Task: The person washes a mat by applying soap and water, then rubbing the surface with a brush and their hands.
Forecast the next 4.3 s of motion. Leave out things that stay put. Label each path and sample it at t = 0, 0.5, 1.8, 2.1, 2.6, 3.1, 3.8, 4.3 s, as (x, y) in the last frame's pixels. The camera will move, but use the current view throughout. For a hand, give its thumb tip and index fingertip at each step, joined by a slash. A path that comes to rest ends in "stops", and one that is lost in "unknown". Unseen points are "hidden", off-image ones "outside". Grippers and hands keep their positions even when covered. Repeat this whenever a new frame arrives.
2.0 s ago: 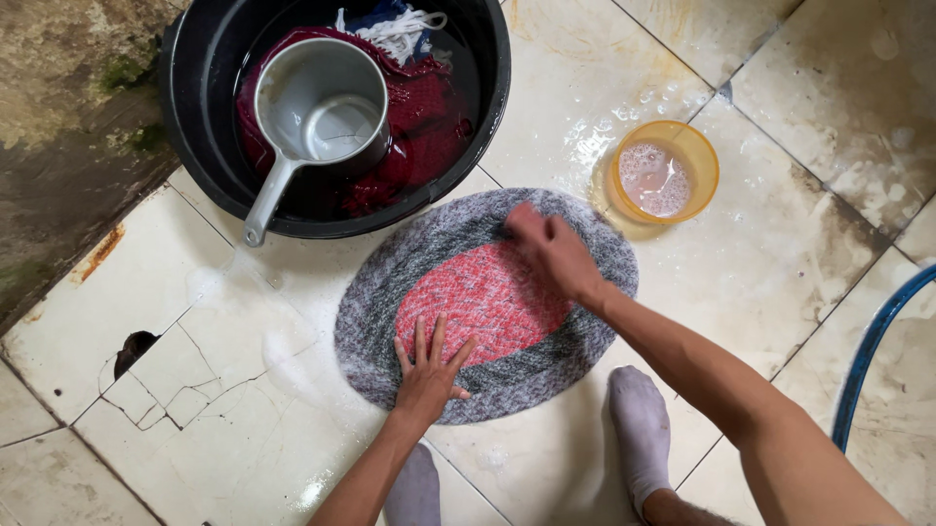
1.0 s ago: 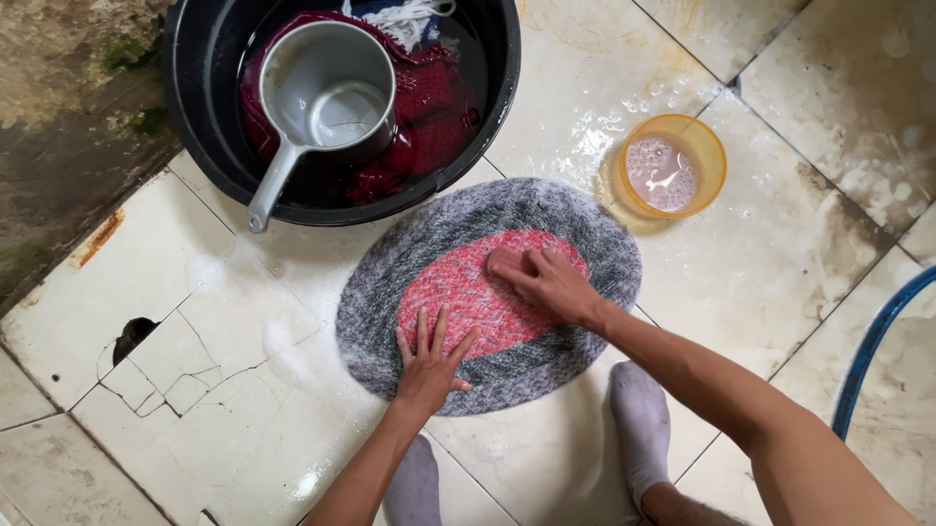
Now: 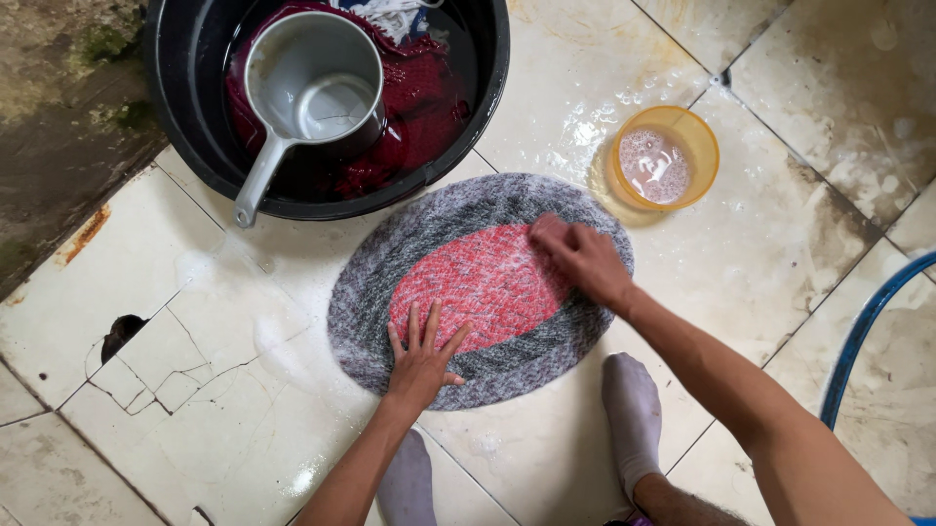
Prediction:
reddish scrub brush: (554, 235) (473, 302) (436, 328) (437, 265) (419, 318) (444, 220) (478, 237) (461, 334)
left hand: (463, 383)/(470, 324) (464, 404)/(451, 360) (467, 402)/(458, 355) (466, 401)/(458, 354) (465, 399)/(458, 357) (466, 400)/(460, 356) (465, 397)/(455, 354) (460, 395)/(464, 352)
right hand: (549, 241)/(559, 248) (490, 329)/(463, 306) (452, 353)/(423, 337) (452, 285)/(423, 273) (434, 334)/(405, 326) (444, 243)/(429, 224) (492, 256)/(462, 242) (471, 356)/(445, 340)

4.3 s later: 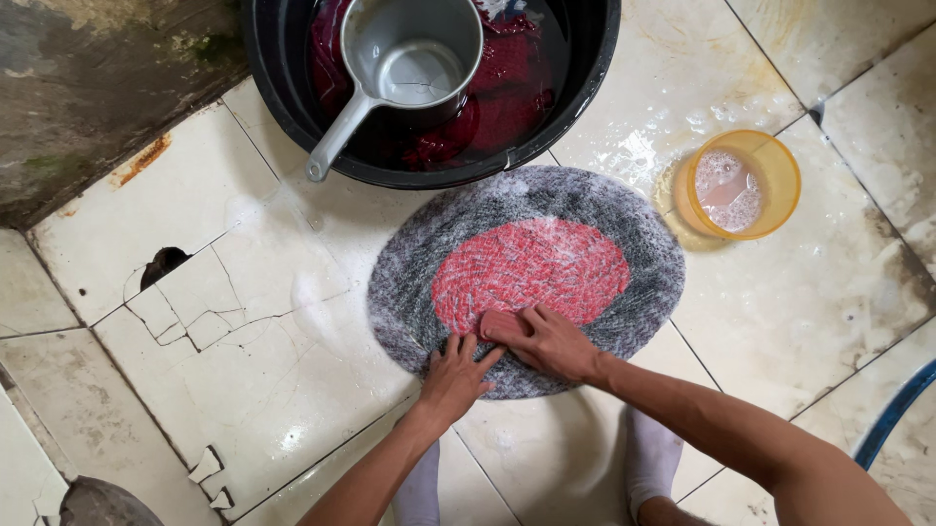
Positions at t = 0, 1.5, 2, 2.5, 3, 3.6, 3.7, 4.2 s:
reddish scrub brush: (506, 327) (539, 198) (551, 177) (519, 256) (581, 180) (620, 193) (612, 211) (608, 261)
right hand: (512, 351)/(489, 330) (533, 223)/(523, 194) (547, 202)/(528, 176) (527, 282)/(503, 257) (573, 204)/(569, 174) (611, 217)/(604, 187) (602, 233)/(597, 204) (605, 285)/(591, 258)

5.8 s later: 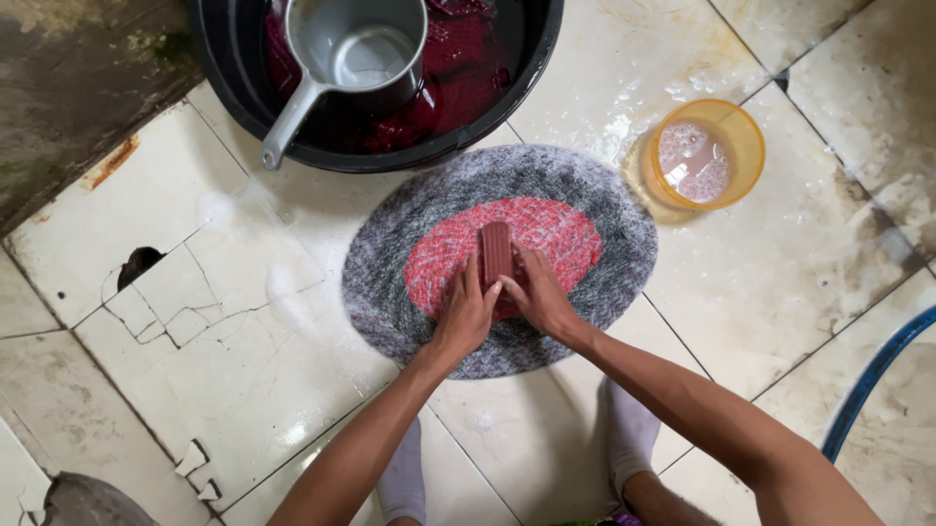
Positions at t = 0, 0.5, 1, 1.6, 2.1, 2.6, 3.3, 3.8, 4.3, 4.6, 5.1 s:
reddish scrub brush: (497, 259) (483, 259) (471, 284) (517, 377) (423, 312) (436, 327) (419, 329) (321, 287) (441, 320) (339, 278) (433, 298)
left hand: (500, 283)/(469, 247) (504, 280)/(468, 240) (476, 307)/(483, 269) (509, 392)/(535, 362) (423, 337)/(441, 298) (428, 354)/(456, 319) (415, 348)/(439, 316) (345, 297)/(334, 264) (436, 343)/(459, 310) (353, 295)/(353, 257) (429, 321)/(451, 288)
right hand: (502, 280)/(514, 239) (519, 279)/(500, 258) stops

